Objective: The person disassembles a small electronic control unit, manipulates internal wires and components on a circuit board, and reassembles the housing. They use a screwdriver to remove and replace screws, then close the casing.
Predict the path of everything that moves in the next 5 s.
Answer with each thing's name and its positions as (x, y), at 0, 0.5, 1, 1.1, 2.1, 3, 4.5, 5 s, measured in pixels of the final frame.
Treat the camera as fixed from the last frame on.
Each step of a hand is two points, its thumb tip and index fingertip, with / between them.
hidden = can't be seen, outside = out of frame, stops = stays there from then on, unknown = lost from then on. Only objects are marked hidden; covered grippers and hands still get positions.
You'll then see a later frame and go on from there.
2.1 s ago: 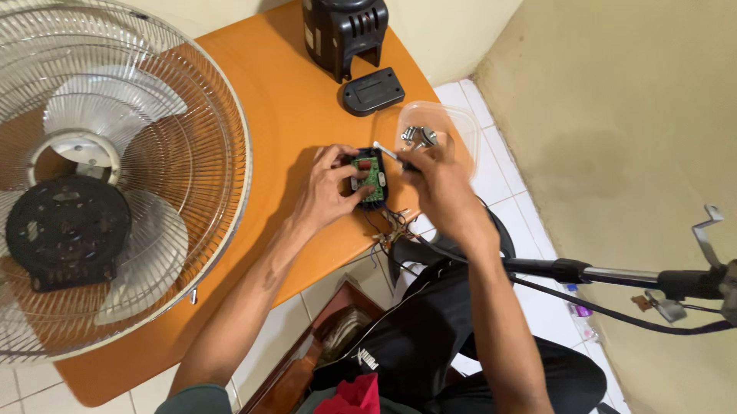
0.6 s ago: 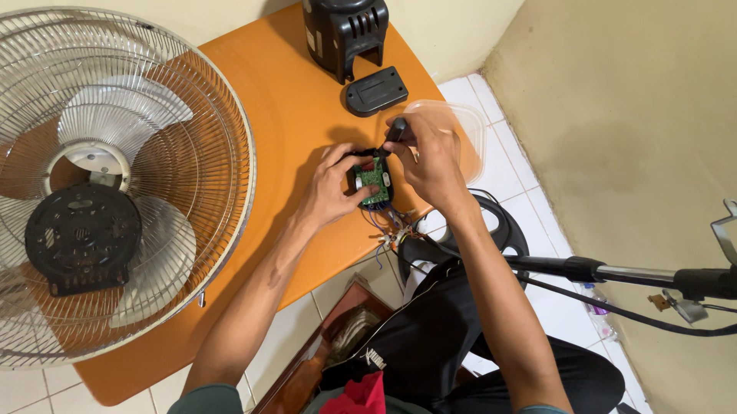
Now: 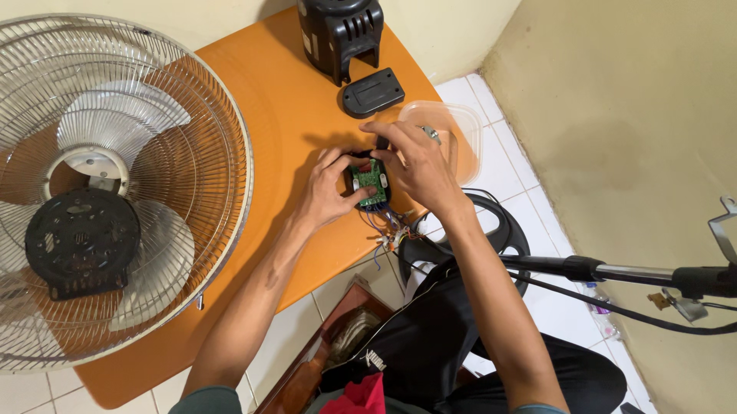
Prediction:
right hand: (375, 154)/(366, 124) (384, 151)/(368, 120) (393, 148)/(387, 116) (394, 150)/(383, 118) (366, 152)/(374, 124) (368, 143)/(393, 132) (388, 157)/(373, 121) (376, 151)/(378, 120)

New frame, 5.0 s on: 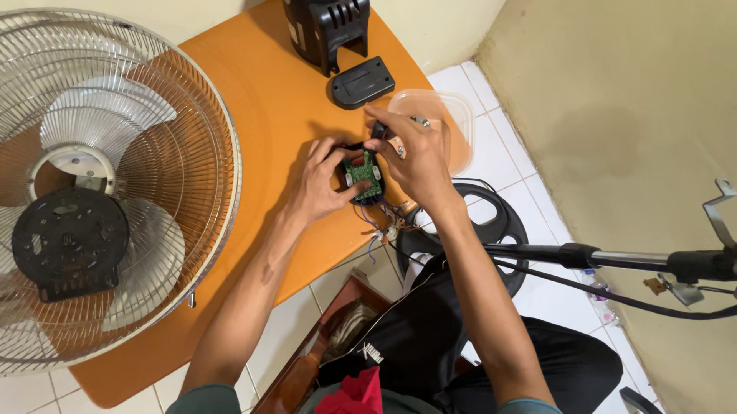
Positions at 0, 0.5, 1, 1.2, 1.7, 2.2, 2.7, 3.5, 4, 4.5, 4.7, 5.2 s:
black control unit with green circuit board: (363, 175) (363, 174) (366, 178) (362, 180) (358, 181) (356, 175) (355, 172) (358, 183) (362, 187) (364, 189) (364, 190) (383, 182)
black-handled screwdriver: (378, 132) (384, 129) (409, 206) (399, 209) (413, 193) (404, 201) (418, 203) (418, 199) (412, 196) (420, 197) (446, 185) (429, 145)
left hand: (368, 186)/(357, 155) (369, 186)/(357, 154) (367, 184)/(354, 153) (367, 184)/(350, 144) (368, 190)/(358, 158) (368, 179)/(353, 153) (366, 176)/(345, 157) (370, 188)/(353, 162) (365, 189)/(359, 166) (360, 188)/(360, 172) (363, 189)/(364, 170) (412, 175)/(420, 140)
right hand: (368, 143)/(369, 111) (375, 140)/(379, 112) (392, 199)/(402, 189) (382, 222)/(398, 203) (396, 188)/(402, 183) (382, 197)/(393, 182) (385, 206)/(391, 176) (381, 189)/(402, 182) (382, 192)/(391, 192) (398, 185)/(409, 183) (425, 173)/(431, 175) (423, 145)/(413, 130)

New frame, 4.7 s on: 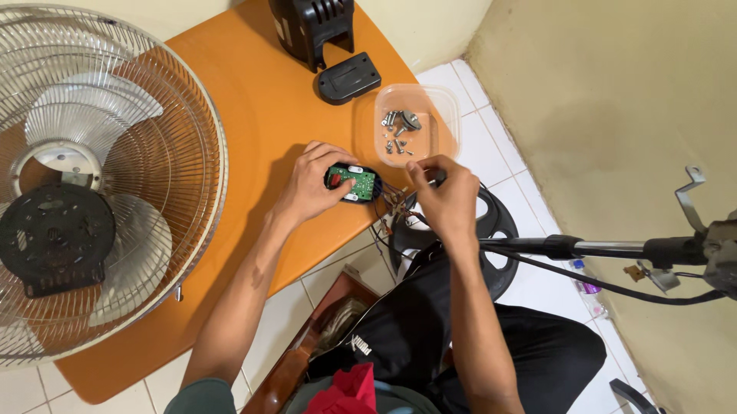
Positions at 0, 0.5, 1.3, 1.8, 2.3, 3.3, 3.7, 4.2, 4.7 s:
black control unit with green circuit board: (352, 183) (369, 173) (352, 183) (352, 184) (350, 183) (350, 181) (350, 182) (350, 185) (355, 187)
black-handled screwdriver: (433, 176) (414, 136) (331, 150) (328, 148) (329, 152) (331, 156) (332, 156) (331, 147) (354, 164)
left hand: (351, 182)/(352, 163) (398, 165)/(405, 131) (346, 174)/(341, 150) (345, 173)/(340, 149) (345, 178)/(337, 151) (354, 185)/(338, 158) (355, 187)/(338, 155) (346, 163)/(351, 141) (363, 180)/(366, 160)
right hand: (411, 164)/(418, 167) (407, 135)/(397, 120) (393, 141)/(399, 138) (395, 129)/(403, 130) (364, 183)/(365, 177) (370, 193)/(368, 185) (374, 204)/(365, 193) (377, 203)/(366, 193) (373, 207)/(375, 188)

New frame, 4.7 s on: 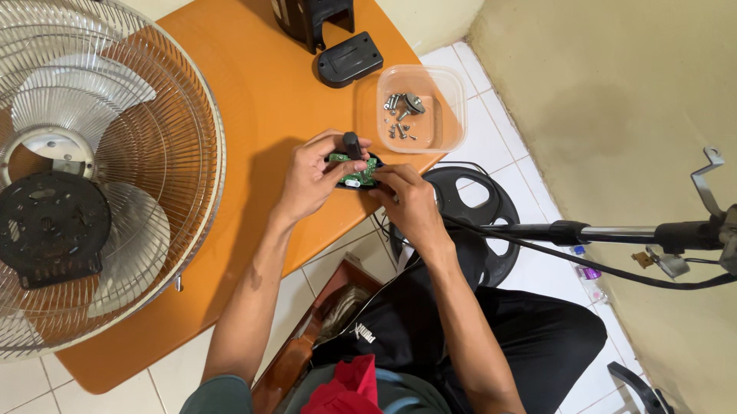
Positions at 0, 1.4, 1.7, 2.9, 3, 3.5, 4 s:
black-handled screwdriver: (354, 148) (365, 164) (365, 149) (359, 165) (360, 164) (356, 160) (366, 158)
left hand: (363, 165)/(366, 144) (376, 178)/(376, 161) (363, 162)/(369, 134) (370, 182)/(361, 146) (371, 172)/(362, 152) (375, 177)/(368, 151) (367, 168)/(368, 144)

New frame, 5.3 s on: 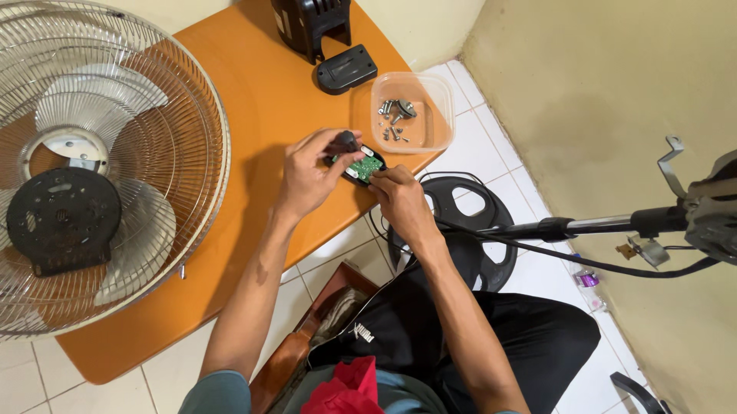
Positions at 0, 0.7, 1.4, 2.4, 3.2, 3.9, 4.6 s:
black-handled screwdriver: (344, 143) (371, 93) (349, 96) (348, 97) (341, 103) (312, 127) (319, 127)
left hand: (360, 155)/(355, 135) (381, 103)/(379, 78) (352, 97)/(348, 80) (350, 96)/(345, 79) (347, 98)/(341, 82) (321, 130)/(313, 116) (331, 136)/(323, 119)
right hand: (373, 189)/(371, 178) (414, 120)/(411, 110) (403, 127)/(398, 126) (400, 104)/(400, 110) (378, 167)/(384, 168) (353, 161)/(355, 158) (360, 154)/(365, 154)

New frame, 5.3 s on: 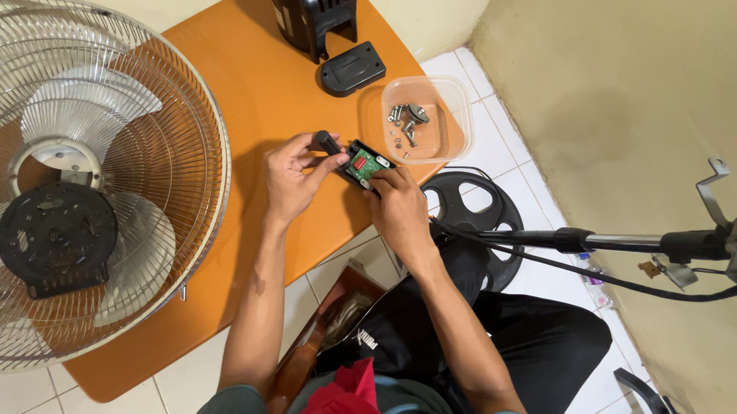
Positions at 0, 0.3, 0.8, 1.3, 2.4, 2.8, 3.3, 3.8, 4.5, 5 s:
black-handled screwdriver: (329, 145) (328, 144) (326, 145) (330, 145) (339, 153) (337, 142) (347, 151) (353, 143) (339, 150) (349, 149)
left hand: (341, 155)/(334, 136) (341, 154)/(335, 135) (338, 156)/(332, 137) (341, 156)/(338, 137) (361, 164)/(338, 147) (348, 154)/(344, 126) (364, 166)/(350, 151) (358, 163)/(354, 127) (361, 166)/(361, 131) (366, 160)/(355, 139)

